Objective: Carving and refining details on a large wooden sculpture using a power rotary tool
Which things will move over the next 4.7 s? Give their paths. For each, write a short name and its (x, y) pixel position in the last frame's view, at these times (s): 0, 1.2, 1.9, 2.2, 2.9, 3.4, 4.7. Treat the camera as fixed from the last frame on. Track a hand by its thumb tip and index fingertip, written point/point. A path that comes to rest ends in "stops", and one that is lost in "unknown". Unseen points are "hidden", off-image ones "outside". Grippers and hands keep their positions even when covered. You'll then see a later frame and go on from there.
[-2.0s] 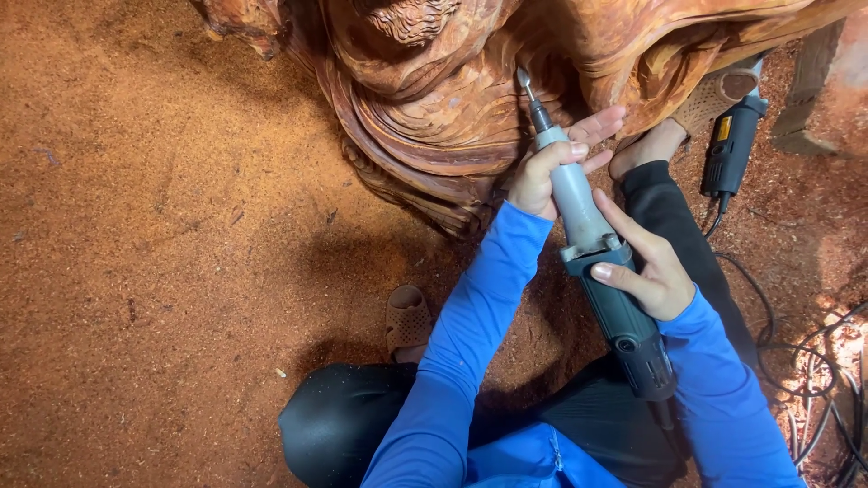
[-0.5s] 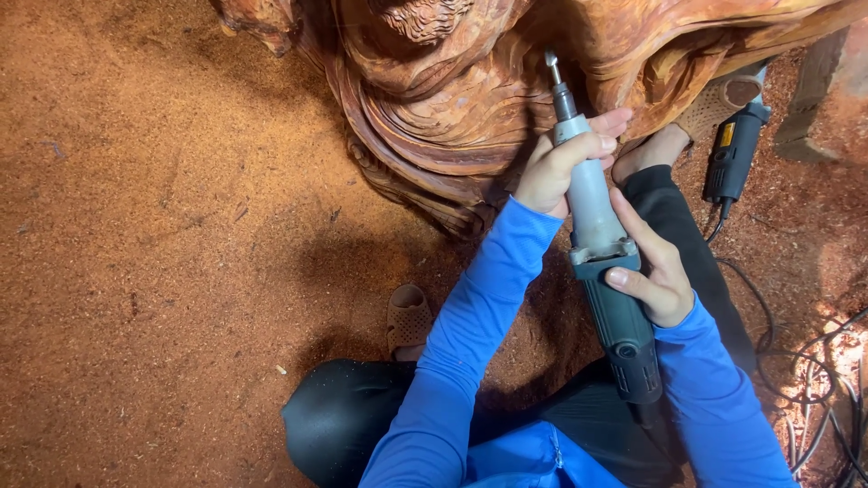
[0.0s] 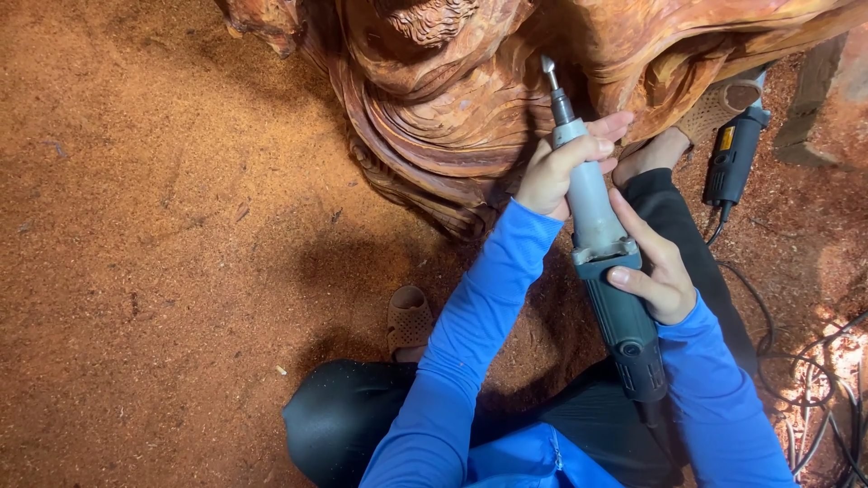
left hand: (610, 145)/(622, 113) (592, 147)/(592, 154) (588, 148)/(588, 153) (590, 151)/(586, 160) (580, 164)/(580, 173) (596, 163)/(632, 129) (598, 162)/(639, 139)
right hand: (608, 280)/(613, 199) (598, 276)/(604, 197) (596, 275)/(601, 196) (597, 279)/(602, 201) (612, 286)/(604, 209) (625, 287)/(618, 208) (623, 283)/(618, 207)

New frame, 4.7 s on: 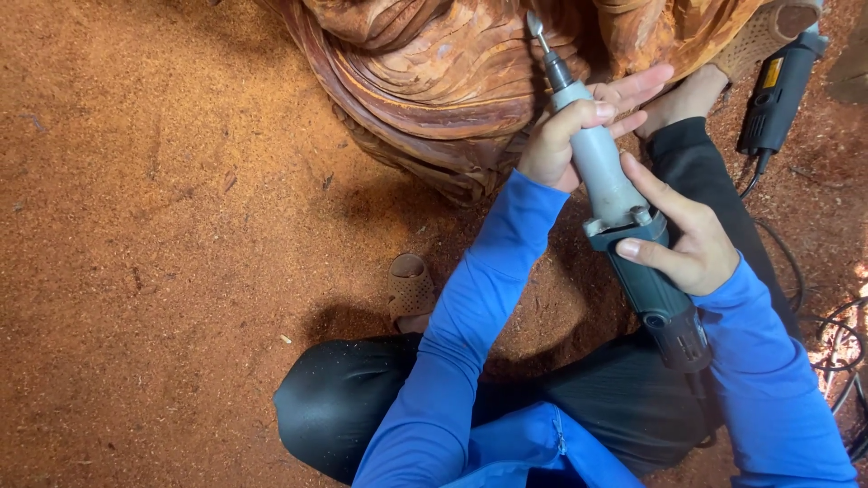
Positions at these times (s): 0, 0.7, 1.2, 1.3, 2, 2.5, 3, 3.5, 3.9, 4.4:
left hand: (604, 115)/(654, 84) (594, 121)/(603, 126) (580, 124)/(577, 134) (579, 124)/(575, 133) (597, 121)/(631, 103) (590, 123)/(597, 127) (595, 119)/(613, 114) (601, 115)/(606, 116) (593, 122)/(632, 93) (598, 102)/(605, 109)
right hand: (627, 253)/(625, 168) (620, 254)/(616, 170) (610, 255)/(606, 173) (609, 254)/(605, 172) (620, 256)/(619, 170) (616, 254)/(613, 169) (619, 253)/(617, 168) (624, 252)/(620, 167) (635, 257)/(624, 173) (628, 244)/(628, 153)

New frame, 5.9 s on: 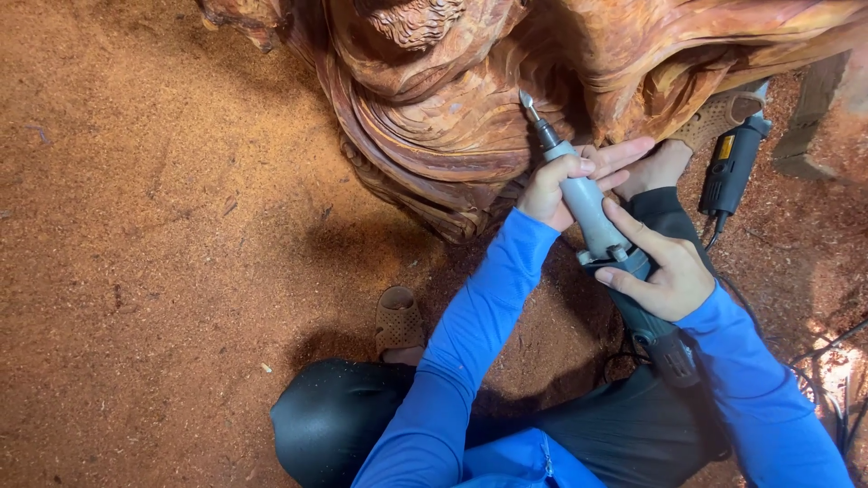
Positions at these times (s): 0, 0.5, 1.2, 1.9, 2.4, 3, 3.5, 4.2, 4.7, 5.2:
teal and gray rotary die grinder: (613, 256) (591, 282) (583, 270) (608, 260) (584, 263) (579, 262) (592, 252) (605, 244) (610, 240) (611, 233)
left hand: (584, 170)/(596, 179) (558, 195)/(565, 189) (525, 192)/(528, 196) (546, 183)/(551, 144) (517, 181)/(532, 185) (511, 177)/(520, 186) (513, 174)/(526, 137) (516, 171)/(528, 138) (524, 170)/(533, 140) (516, 167)/(526, 127)
right hand: (606, 282)/(610, 209) (603, 326)/(601, 247) (597, 311)/(583, 229) (663, 352)/(660, 245) (658, 376)/(645, 282) (649, 375)/(639, 277) (682, 361)/(657, 261) (696, 346)/(671, 250) (701, 337)/(681, 243) (713, 334)/(682, 237)

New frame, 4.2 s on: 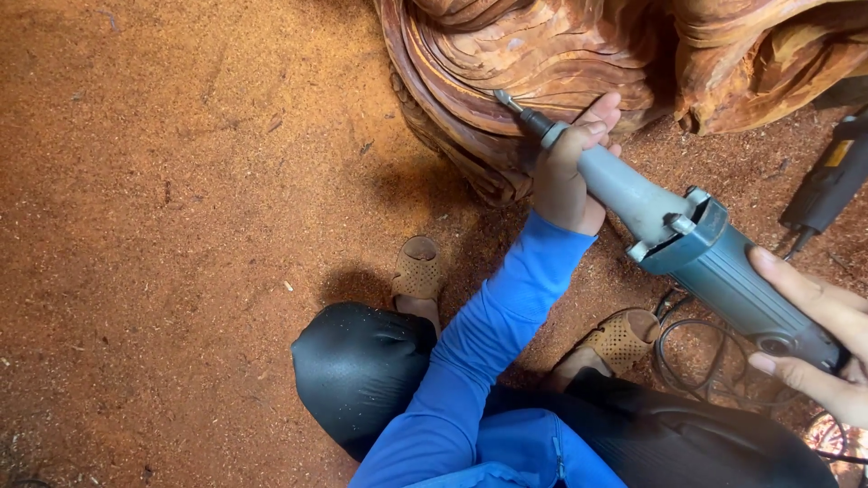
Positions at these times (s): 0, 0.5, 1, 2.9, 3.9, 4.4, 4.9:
teal and gray rotary die grinder: (679, 233) (685, 231) (690, 222) (711, 223) (715, 211) stops
left hand: (595, 133)/(616, 98) (604, 134)/(620, 102) (597, 128)/(615, 85) (620, 126)/(615, 74) (615, 112)/(622, 84) (625, 109)/(623, 83) (631, 108)/(628, 81)
right hand: (759, 364)/(758, 253) (765, 356)/(769, 248) (782, 355)/(773, 240) (813, 363)/(801, 242) unknown

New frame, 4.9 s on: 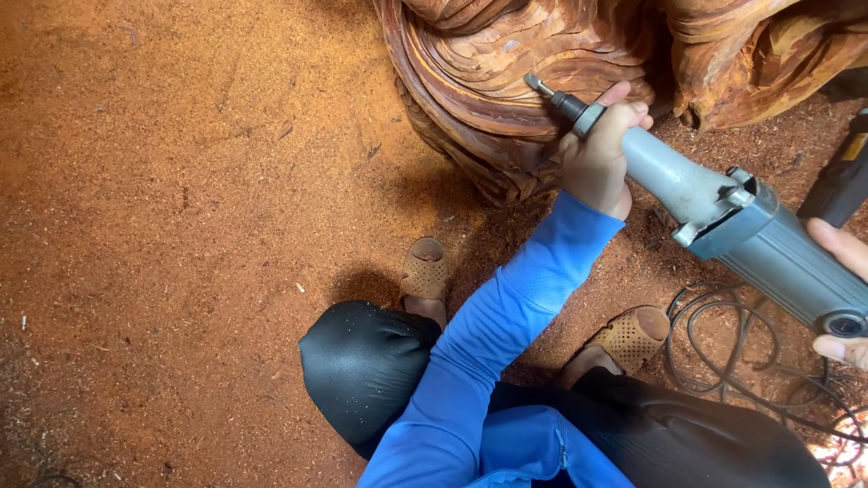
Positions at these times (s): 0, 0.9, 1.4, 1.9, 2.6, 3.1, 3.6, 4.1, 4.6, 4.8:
teal and gray rotary die grinder: (723, 214) (714, 227) (700, 228) (702, 208) (705, 213) (705, 217) (701, 218) (702, 221) (732, 220) (730, 204)
left hand: (633, 113)/(632, 86) (639, 117)/(633, 91) (613, 135)/(611, 88) (601, 121)/(613, 85) (616, 114)/(619, 87) (621, 111)/(622, 89) (625, 111)/(623, 90) (631, 109)/(628, 89) (660, 128)/(730, 102) (648, 126)/(656, 138)
right hand: (808, 351)/(818, 224) (790, 365)/(798, 242) (803, 365)/(817, 274) (831, 340)/(828, 242) (820, 342)/(818, 245) (815, 348)/(815, 249) (802, 353)/(808, 254) (796, 362)/(806, 262) (835, 346)/(843, 259) (841, 336)/(847, 242)

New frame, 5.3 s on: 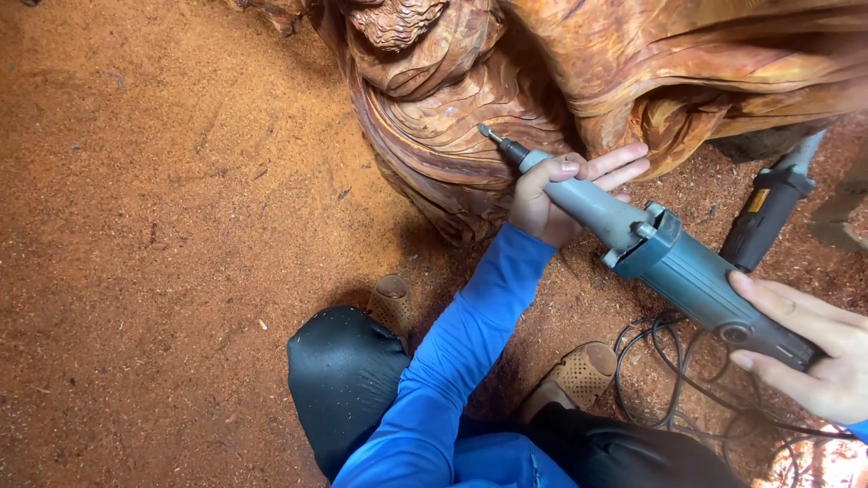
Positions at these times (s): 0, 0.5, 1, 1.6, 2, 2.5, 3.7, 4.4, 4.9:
teal and gray rotary die grinder: (642, 241) (643, 243) (646, 245) (647, 249) (647, 254) (646, 257) (639, 263) (640, 264) (643, 269)
left hand: (568, 169)/(575, 184) (574, 168)/(579, 182) (578, 169)/(582, 181) (584, 171)/(583, 184) (587, 171)/(588, 184) (588, 172)/(587, 183) (570, 175)/(568, 185) (584, 171)/(581, 186) (594, 174)/(592, 185)
right hand: (744, 364)/(738, 276) (744, 369)/(740, 279) (744, 376)/(740, 284) (740, 387)/(744, 294) (738, 393)/(745, 297) (741, 401)/(747, 300) (735, 408)/(731, 319) (731, 427)/(734, 327) (728, 439)/(736, 333)

